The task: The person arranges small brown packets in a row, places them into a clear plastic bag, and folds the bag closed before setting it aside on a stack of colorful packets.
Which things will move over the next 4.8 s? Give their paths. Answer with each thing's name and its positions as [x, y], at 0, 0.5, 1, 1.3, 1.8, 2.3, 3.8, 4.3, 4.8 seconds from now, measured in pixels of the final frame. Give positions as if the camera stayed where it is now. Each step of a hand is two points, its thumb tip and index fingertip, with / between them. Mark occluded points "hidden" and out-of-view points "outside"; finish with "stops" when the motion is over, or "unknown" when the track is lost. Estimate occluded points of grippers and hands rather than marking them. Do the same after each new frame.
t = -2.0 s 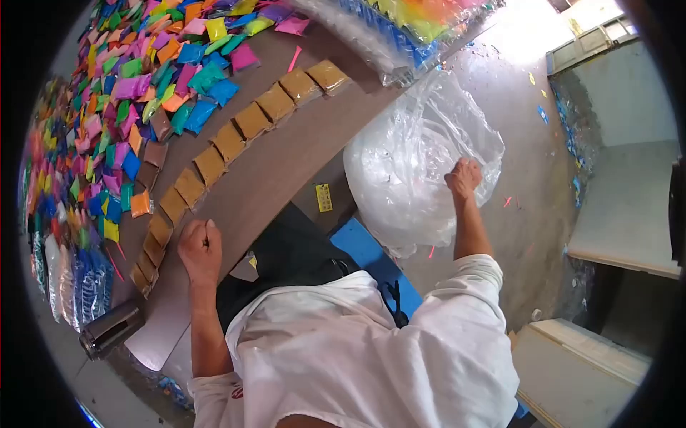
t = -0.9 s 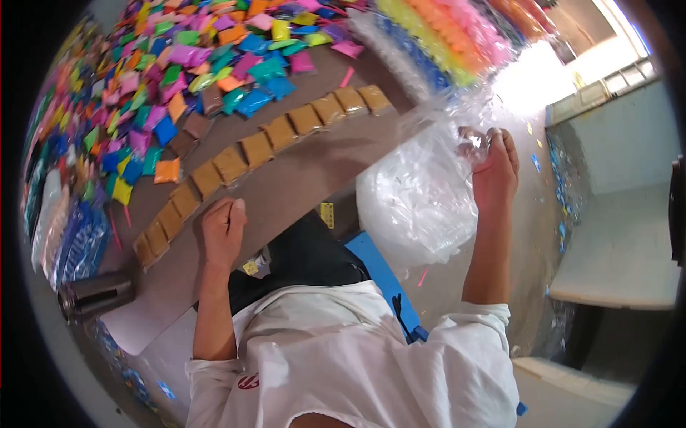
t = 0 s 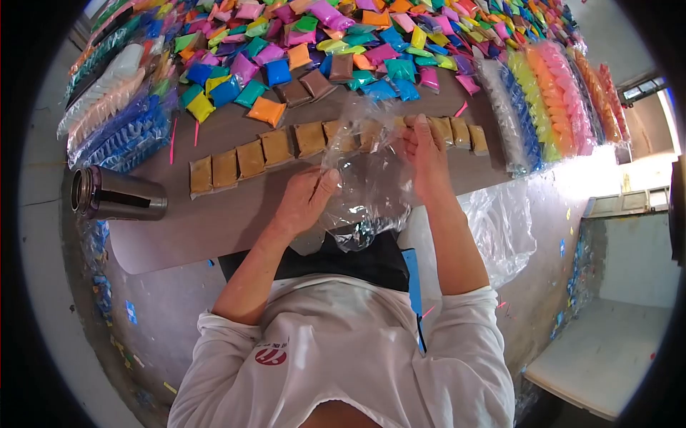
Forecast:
clear plastic bag: [367, 177] [353, 174] [380, 164] [378, 171] [367, 178] [387, 155] [373, 197] [356, 186] [340, 179]
left hand: [336, 176]/[334, 188] [333, 172]/[330, 191] [334, 173]/[328, 196] [340, 179]/[331, 198] [339, 186]/[331, 200] [340, 186]/[331, 197] [280, 187]/[283, 195] [267, 180]/[268, 190] [264, 182]/[267, 200]
right hand: [414, 118]/[405, 124] [370, 166]/[390, 147] [438, 163]/[429, 154] [445, 130]/[440, 114] [385, 134]/[384, 100] [436, 98]/[435, 107] [447, 195]/[446, 185] [436, 163]/[425, 162] [415, 141]/[408, 151]

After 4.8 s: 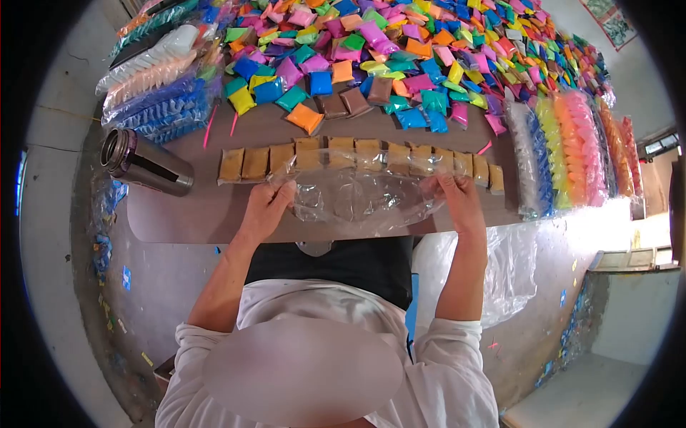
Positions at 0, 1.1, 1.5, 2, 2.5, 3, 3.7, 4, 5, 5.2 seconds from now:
clear plastic bag: [362, 195] [364, 198] [363, 184] [355, 201] [365, 202] [366, 200] [355, 192] [353, 197] [350, 191] [347, 190]
left hand: [292, 183]/[291, 200] [291, 193]/[291, 204] [293, 193]/[294, 204] [291, 193]/[291, 208] [297, 200]/[292, 203] [294, 198]/[291, 205] [298, 198]/[294, 205] [294, 191]/[289, 205] [277, 190]/[276, 210] [278, 191]/[279, 205]
right hand: [437, 171]/[429, 180] [435, 151]/[439, 160] [340, 238]/[339, 207] [327, 248]/[328, 230] [312, 238]/[304, 223] [337, 254]/[332, 214] [342, 237]/[320, 218] [328, 246]/[318, 218] [291, 228]/[291, 213] [301, 217]/[290, 202]

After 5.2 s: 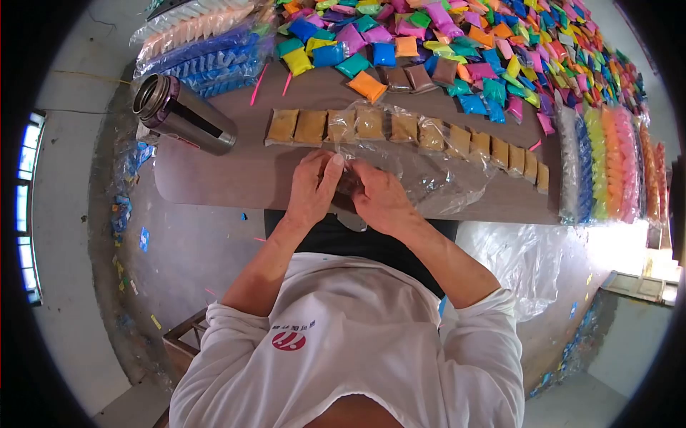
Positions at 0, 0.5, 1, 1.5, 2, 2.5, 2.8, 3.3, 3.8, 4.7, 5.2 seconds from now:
clear plastic bag: [413, 166] [414, 172] [418, 176] [416, 176] [410, 183] [413, 190] [415, 186] [419, 181] [395, 178] stops
small brown packet: [542, 178] [542, 178] [542, 178] [542, 178] [542, 178] [542, 168] [531, 161] [516, 152] [484, 205] [364, 184] [363, 184]
small brown packet: [530, 167] [530, 167] [530, 167] [530, 167] [530, 167] [530, 167] [530, 167] [530, 167] [470, 201] [356, 185] [354, 184]
right hand: [360, 188]/[348, 171] [348, 203]/[350, 173] [426, 228]/[433, 185] [416, 226]/[417, 188] [498, 205]/[503, 195] [544, 184]/[548, 161] [537, 175]/[542, 153] [538, 164]/[544, 149] [474, 217]/[489, 184] [347, 196]/[357, 170] [348, 192]/[356, 172]

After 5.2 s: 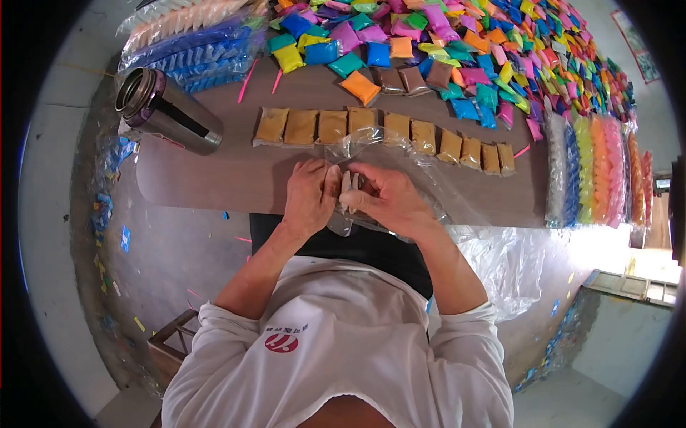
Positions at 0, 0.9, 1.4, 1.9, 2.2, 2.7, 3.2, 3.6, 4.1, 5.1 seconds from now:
clear plastic bag: [388, 182] [402, 191] [404, 191] [406, 190] [398, 184] [396, 183] [402, 189] [402, 190] [402, 189] [399, 185]
small brown packet: [506, 157] [504, 154] [493, 152] [525, 147] [447, 233] [386, 193] [377, 195] stops
small brown packet: [490, 158] [490, 158] [503, 153] [521, 145] [439, 226] [370, 191] stops
small brown packet: [471, 152] [471, 152] [471, 152] [471, 152] [471, 152] [471, 152] [471, 152] [475, 148] [459, 146] [406, 198]
small brown packet: [449, 146] [449, 146] [449, 146] [449, 146] [449, 146] [449, 146] [449, 146] [449, 146] [447, 143] [391, 196]
right hand: [342, 198]/[348, 177] [507, 169]/[507, 144] [495, 167]/[501, 142] [523, 154]/[531, 138] [445, 241]/[461, 201] [377, 216]/[396, 177] [500, 184]/[507, 163] [475, 159]/[475, 135] [453, 159]/[459, 131] [399, 212]/[421, 184]

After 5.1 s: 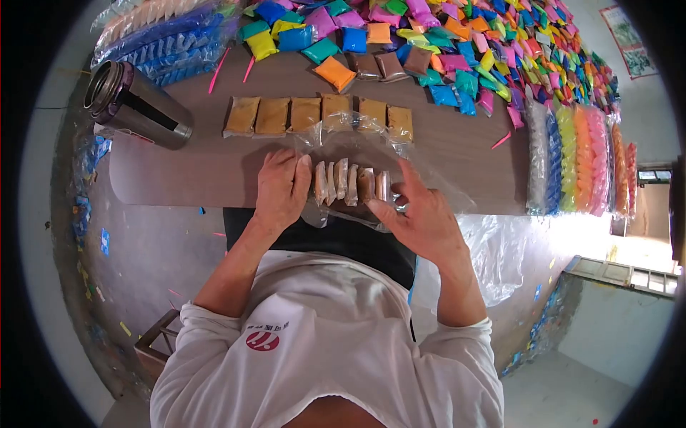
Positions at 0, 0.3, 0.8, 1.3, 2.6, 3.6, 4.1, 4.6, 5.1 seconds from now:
small brown packet: [400, 124] [400, 124] [398, 118] [378, 112] [477, 159] [405, 192] [401, 197] [400, 193] [401, 198]
small brown packet: [372, 116] [372, 116] [372, 116] [366, 112] [461, 165] [393, 190] [390, 194] stops
right hand: [375, 201]/[399, 172] [386, 197]/[393, 177] [402, 141]/[390, 106] [377, 128]/[369, 89] [473, 163]/[468, 127] [399, 195]/[412, 187] [396, 218]/[405, 189] [387, 217]/[383, 178] [404, 221]/[403, 174]

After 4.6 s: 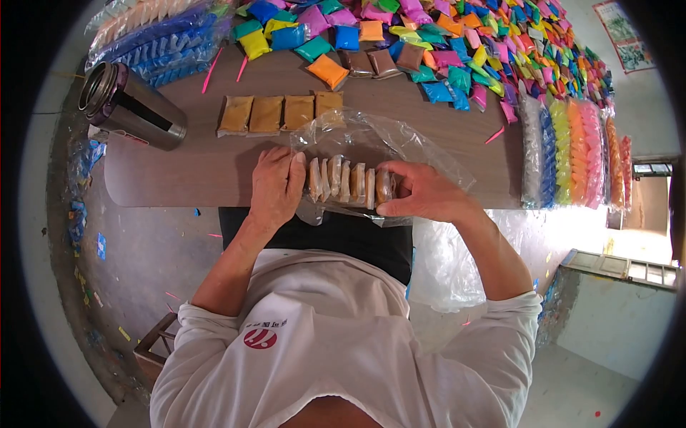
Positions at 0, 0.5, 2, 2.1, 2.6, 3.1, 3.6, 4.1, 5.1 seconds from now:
clear plastic bag: [372, 169] [374, 169] [359, 175] [357, 179] [367, 170] [373, 169] [371, 171] [371, 171] [348, 183]
small brown packet: [329, 109] [329, 109] [299, 112] [298, 114] [431, 142] [426, 176] [424, 192] [422, 195] hidden
small brown packet: [299, 112] [299, 112] [289, 114] [289, 115] [407, 141] [413, 173] [412, 189] [407, 194] hidden
right hand: [382, 213]/[378, 174] [400, 216]/[398, 170] [302, 130]/[287, 90] [301, 134]/[286, 95] [412, 163]/[397, 120] [412, 176]/[410, 159] [413, 186]/[417, 180] [420, 187]/[431, 198] [261, 131]/[266, 104]

